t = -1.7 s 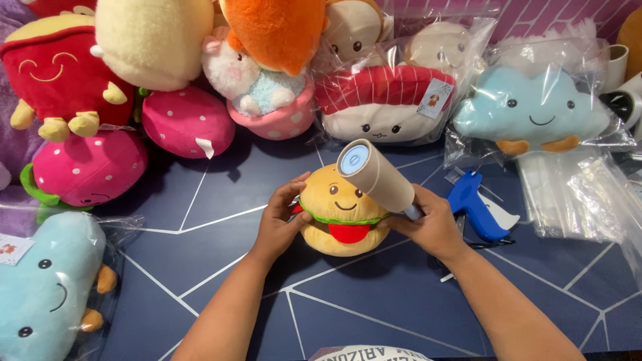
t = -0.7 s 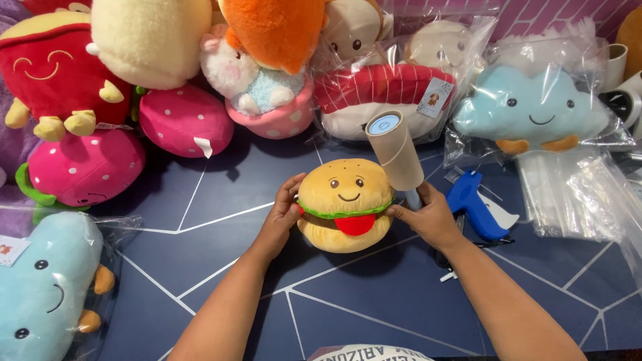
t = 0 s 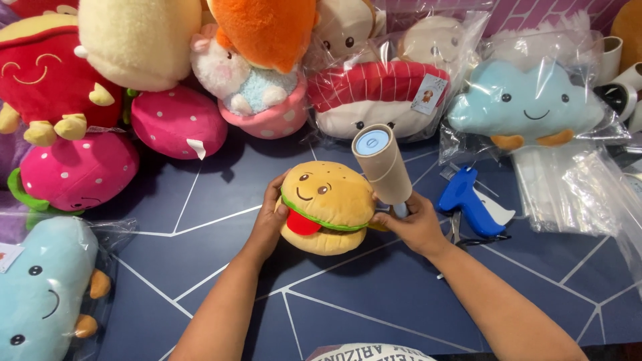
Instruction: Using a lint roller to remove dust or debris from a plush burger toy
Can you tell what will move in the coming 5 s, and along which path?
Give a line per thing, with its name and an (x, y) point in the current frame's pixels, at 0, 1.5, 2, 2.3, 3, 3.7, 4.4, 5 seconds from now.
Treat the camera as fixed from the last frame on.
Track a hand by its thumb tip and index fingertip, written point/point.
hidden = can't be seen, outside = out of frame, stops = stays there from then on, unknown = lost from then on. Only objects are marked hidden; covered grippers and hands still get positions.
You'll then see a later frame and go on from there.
plush burger toy: (327, 208) (305, 184) (305, 182) (296, 184) (304, 193) (299, 185) (309, 190) (310, 186)
lint roller with light blue handle: (383, 167) (355, 183) (330, 219) (331, 228) (366, 189) (335, 228) (381, 178) (341, 211)
left hand: (285, 203)/(289, 171) (317, 219)/(264, 164) (287, 202)/(257, 173) (270, 191)/(255, 175) (259, 189)/(297, 189) (248, 183)/(285, 176) (308, 225)/(274, 175) (314, 220)/(265, 177)
right hand: (364, 215)/(379, 199) (358, 218)/(364, 212) (352, 234)/(361, 221) (354, 238)/(362, 231) (378, 210)/(387, 211) (360, 234)/(365, 217) (392, 201)/(394, 209) (361, 230)/(370, 230)

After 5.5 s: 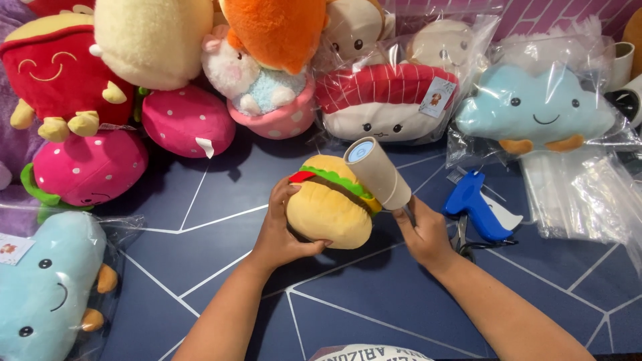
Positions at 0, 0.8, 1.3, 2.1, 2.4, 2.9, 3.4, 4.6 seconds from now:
plush burger toy: (331, 203) (328, 200) (337, 207) (342, 219) (344, 220) (343, 221) (334, 220) (325, 211)
lint roller with light blue handle: (380, 176) (395, 166) (387, 171) (398, 195) (398, 189) (397, 195) (374, 238) (371, 207)
left hand: (330, 244)/(299, 187) (317, 241)/(285, 171) (324, 243)/(295, 190) (328, 271)/(295, 178) (328, 271)/(306, 205) (325, 275)/(315, 195) (301, 248)/(286, 175) (303, 230)/(289, 184)
right hand: (392, 201)/(395, 207) (413, 194)/(402, 209) (406, 196)/(404, 203) (432, 189)/(434, 216) (432, 188)/(430, 215) (433, 194)/(431, 217) (405, 219)/(409, 234) (405, 212)/(413, 226)

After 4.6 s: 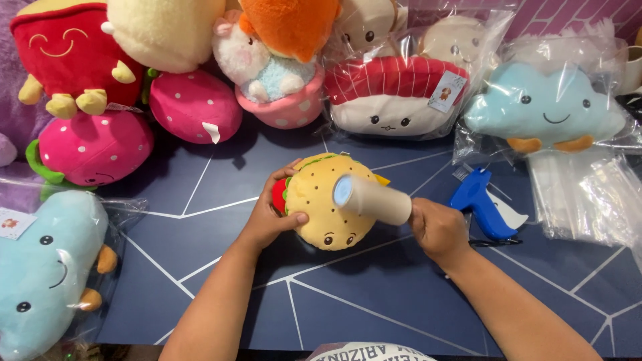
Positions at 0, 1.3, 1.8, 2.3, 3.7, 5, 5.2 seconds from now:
plush burger toy: (330, 202) (330, 196) (328, 195) (330, 194) (324, 183) (310, 174) (307, 173)
lint roller with light blue handle: (376, 201) (376, 202) (381, 192) (383, 182) (367, 207) (373, 182) (354, 206)
left hand: (307, 219)/(295, 173) (335, 238)/(312, 193) (333, 234)/(309, 190) (332, 234)/(307, 190) (327, 226)/(297, 181) (274, 182)/(269, 159) (287, 183)/(264, 165)
right hand: (410, 206)/(417, 222) (409, 207)/(415, 221) (415, 202)/(414, 220) (418, 199)/(417, 216) (397, 207)/(409, 223) (403, 195)/(406, 219) (389, 203)/(399, 227)

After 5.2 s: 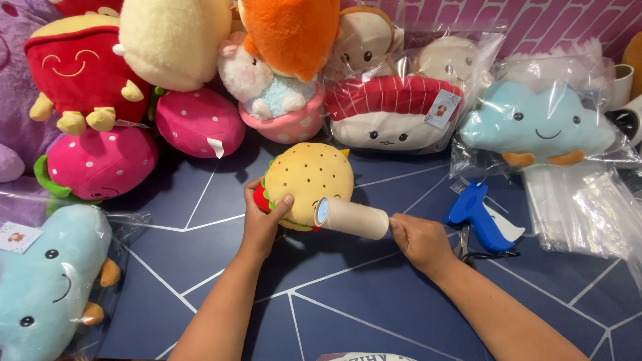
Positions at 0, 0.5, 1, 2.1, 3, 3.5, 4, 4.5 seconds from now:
plush burger toy: (308, 187) (320, 201) (332, 213) (326, 208) (323, 203) stops
lint roller with light blue handle: (355, 219) (370, 205) (382, 202) (370, 216) (378, 201) (355, 236) (352, 238) (370, 205)
left hand: (289, 196)/(266, 179) (297, 213)/(283, 180) (314, 239)/(298, 195) (297, 210)/(289, 185) (305, 216)/(284, 184) (333, 237)/(305, 195) (331, 237)/(306, 195) (310, 217)/(288, 186)
right hand: (389, 216)/(400, 239) (403, 213)/(408, 231) (416, 211)/(421, 232) (401, 216)/(408, 235) (411, 210)/(413, 233) (392, 228)/(406, 246) (393, 230)/(412, 249) (404, 214)/(411, 233)

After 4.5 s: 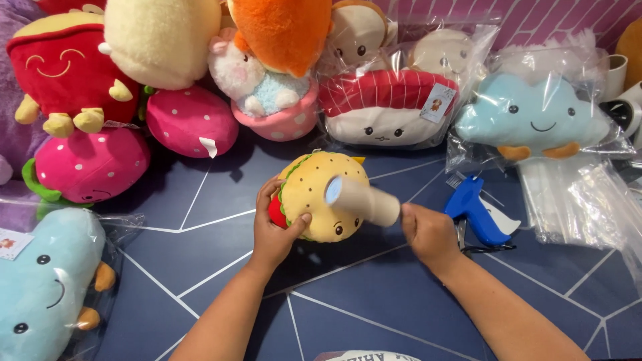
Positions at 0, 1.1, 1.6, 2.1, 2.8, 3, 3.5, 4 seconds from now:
plush burger toy: (321, 197) (317, 197) (308, 195) (297, 190) (300, 191) (300, 192) (311, 193) (324, 211)
lint roller with light blue handle: (366, 202) (351, 216) (340, 227) (360, 183) (343, 216) (362, 181) (363, 185) (371, 184)
left hand: (307, 215)/(283, 184) (309, 218)/(295, 187) (290, 208)/(277, 182) (299, 215)/(263, 177) (270, 185)/(269, 164) (273, 190)/(268, 165) (270, 184)/(295, 174) (273, 196)/(314, 192)
right hand: (401, 209)/(407, 228) (384, 215)/(392, 236) (375, 219)/(385, 240) (382, 209)/(378, 234) (373, 229)/(380, 234) (386, 208)/(386, 218) (384, 212)/(380, 215) (390, 210)/(385, 230)

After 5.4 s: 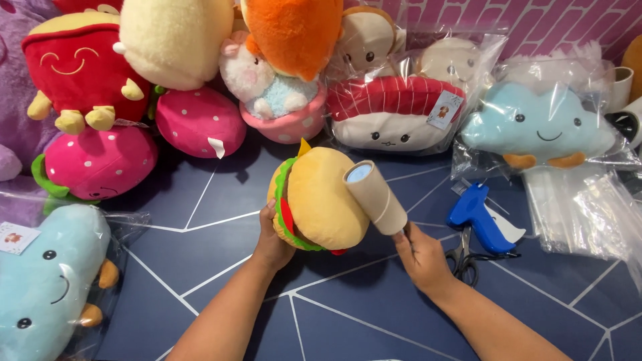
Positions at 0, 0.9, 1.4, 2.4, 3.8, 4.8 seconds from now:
plush burger toy: (319, 199) (314, 196) (308, 188) (309, 193) (324, 215) (320, 214)
lint roller with light blue handle: (378, 201) (371, 213) (358, 229) (367, 221) (378, 187) (379, 189)
left hand: (274, 199)/(306, 186) (263, 191)/(307, 186) (260, 196)/(296, 188) (303, 227)/(258, 171) (319, 251)/(305, 209) (311, 233)/(291, 187)
right hand: (399, 237)/(393, 228) (389, 242)/(388, 238) (384, 255)/(377, 241) (388, 242)/(391, 244) (397, 219)/(392, 239) (398, 220)/(395, 239)

